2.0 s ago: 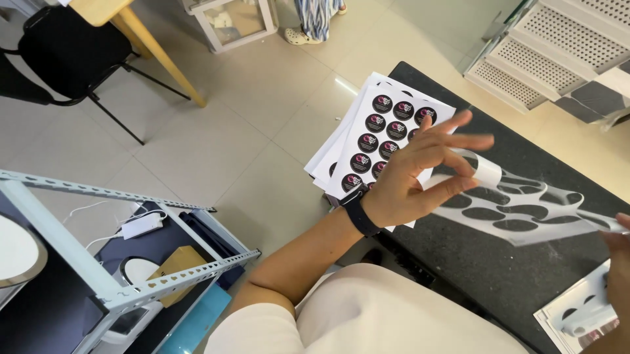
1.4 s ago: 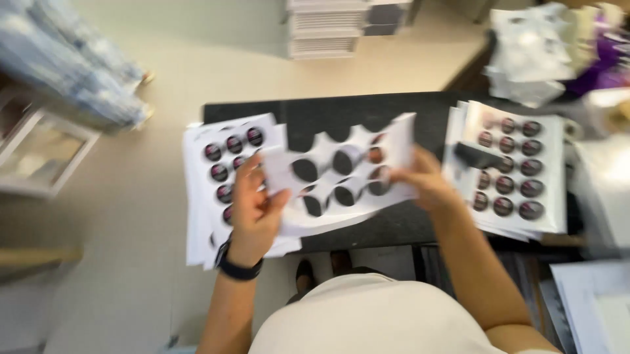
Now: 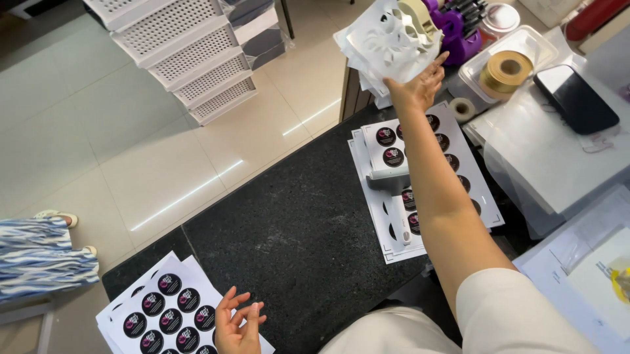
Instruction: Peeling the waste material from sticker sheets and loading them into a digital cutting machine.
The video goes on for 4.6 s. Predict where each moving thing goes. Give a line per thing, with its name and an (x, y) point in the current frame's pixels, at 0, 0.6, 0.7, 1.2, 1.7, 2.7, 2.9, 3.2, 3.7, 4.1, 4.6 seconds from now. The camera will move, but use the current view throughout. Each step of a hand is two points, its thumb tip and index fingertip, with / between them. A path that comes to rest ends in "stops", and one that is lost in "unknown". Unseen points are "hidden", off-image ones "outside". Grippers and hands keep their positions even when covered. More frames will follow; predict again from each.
left hand: (254, 302)/(233, 288) (280, 289)/(264, 275) (289, 287)/(275, 271) outside outside outside outside outside unknown
right hand: (385, 77)/(449, 55) (385, 84)/(404, 56) (403, 111)/(420, 83) outside outside unknown

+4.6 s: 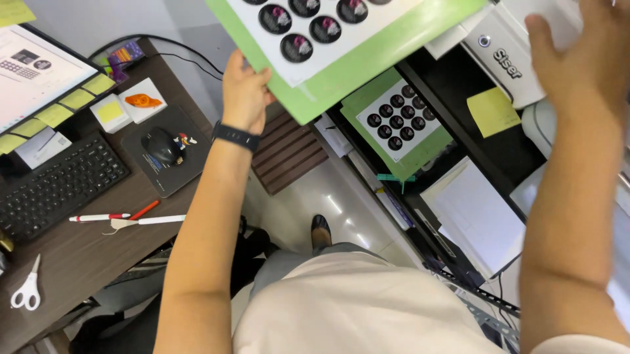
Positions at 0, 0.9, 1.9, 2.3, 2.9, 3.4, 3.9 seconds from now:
green cutting mat with sticker sheet: (330, 15) (98, 204) (93, 151) stops
green cutting mat with sticker sheet: (399, 118) (405, 118) (374, 128) (257, 131) (297, 25) (329, 3) (326, 3)
left hand: (271, 65)/(264, 44) (148, 275)/(127, 274) (277, 195)/(271, 188) (230, 178)/(211, 166) (227, 61)/(208, 27) (272, 19)/outside (280, 18)/outside
right hand: (536, 17)/outside (400, 160)/(409, 172) (387, 186)/(404, 184) (298, 214)/(288, 197) outside outside outside

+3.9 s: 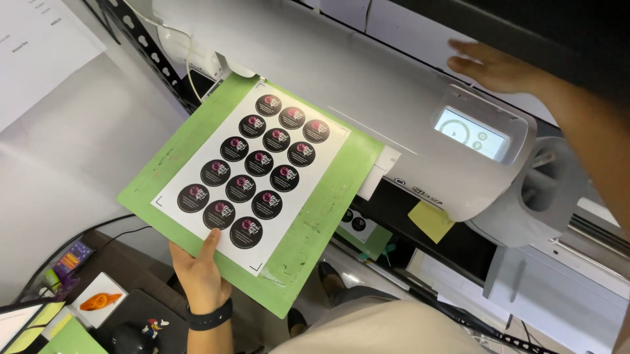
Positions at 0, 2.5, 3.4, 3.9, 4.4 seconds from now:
green cutting mat with sticker sheet: (252, 177) (267, 169) (299, 124) stops
translucent cutting machine lid: (374, 93) hidden (410, 66) (427, 117) (427, 117)
left hand: (212, 230)/(186, 211) (285, 114)/(222, 91) (223, 295)/(220, 292) (248, 320)/(249, 320) (256, 324)/(249, 315)

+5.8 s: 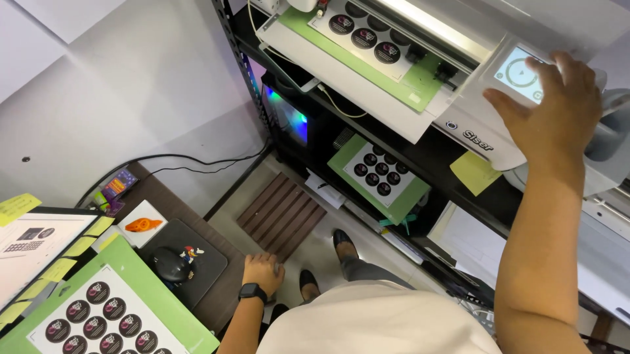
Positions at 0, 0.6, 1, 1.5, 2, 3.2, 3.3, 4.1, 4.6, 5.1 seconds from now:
right hand: (489, 92)/(530, 64) (488, 93)/(534, 62) (487, 92)/(535, 61) (487, 91)/(535, 59) (486, 92)/(528, 65) (481, 93)/(538, 58) (483, 94)/(535, 61) (498, 103)/(525, 71) (489, 98)/(564, 38) (488, 99)/(575, 34)

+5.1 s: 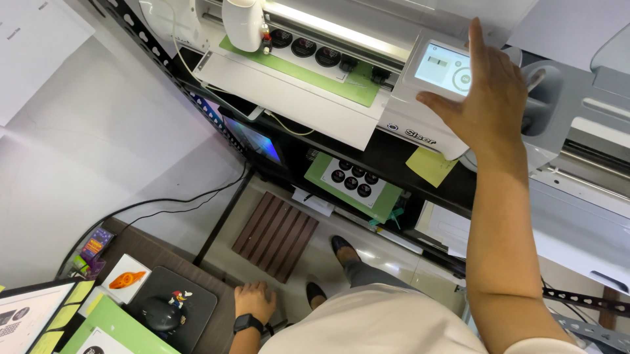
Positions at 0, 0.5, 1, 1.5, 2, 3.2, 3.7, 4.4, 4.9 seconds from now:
left hand: (274, 291)/(267, 288) (273, 290)/(266, 288) (273, 291)/(266, 288) (273, 289)/(266, 288) (274, 290)/(266, 287) (275, 286)/(267, 285) (274, 289)/(271, 287) (273, 349)/outside outside
right hand: (420, 94)/(477, 21) (419, 95)/(471, 27) (419, 94)/(471, 27) (419, 95)/(470, 28) (419, 95)/(471, 29) (419, 112)/(443, 50) unknown

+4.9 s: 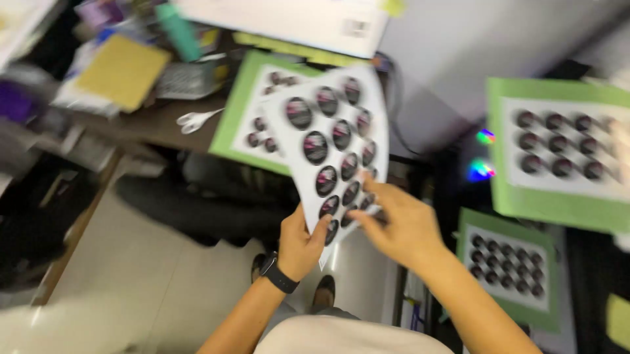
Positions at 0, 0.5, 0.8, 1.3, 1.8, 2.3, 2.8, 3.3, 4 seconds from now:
single sheet of round black stickers: (333, 152) (139, 179) (27, 214) outside outside outside outside outside hidden
left hand: (325, 213)/(324, 200) (71, 236)/(51, 206) outside outside outside outside outside outside outside
right hand: (349, 214)/(358, 174) (204, 204)/(205, 197) (87, 218)/(94, 214) outside outside outside outside outside outside

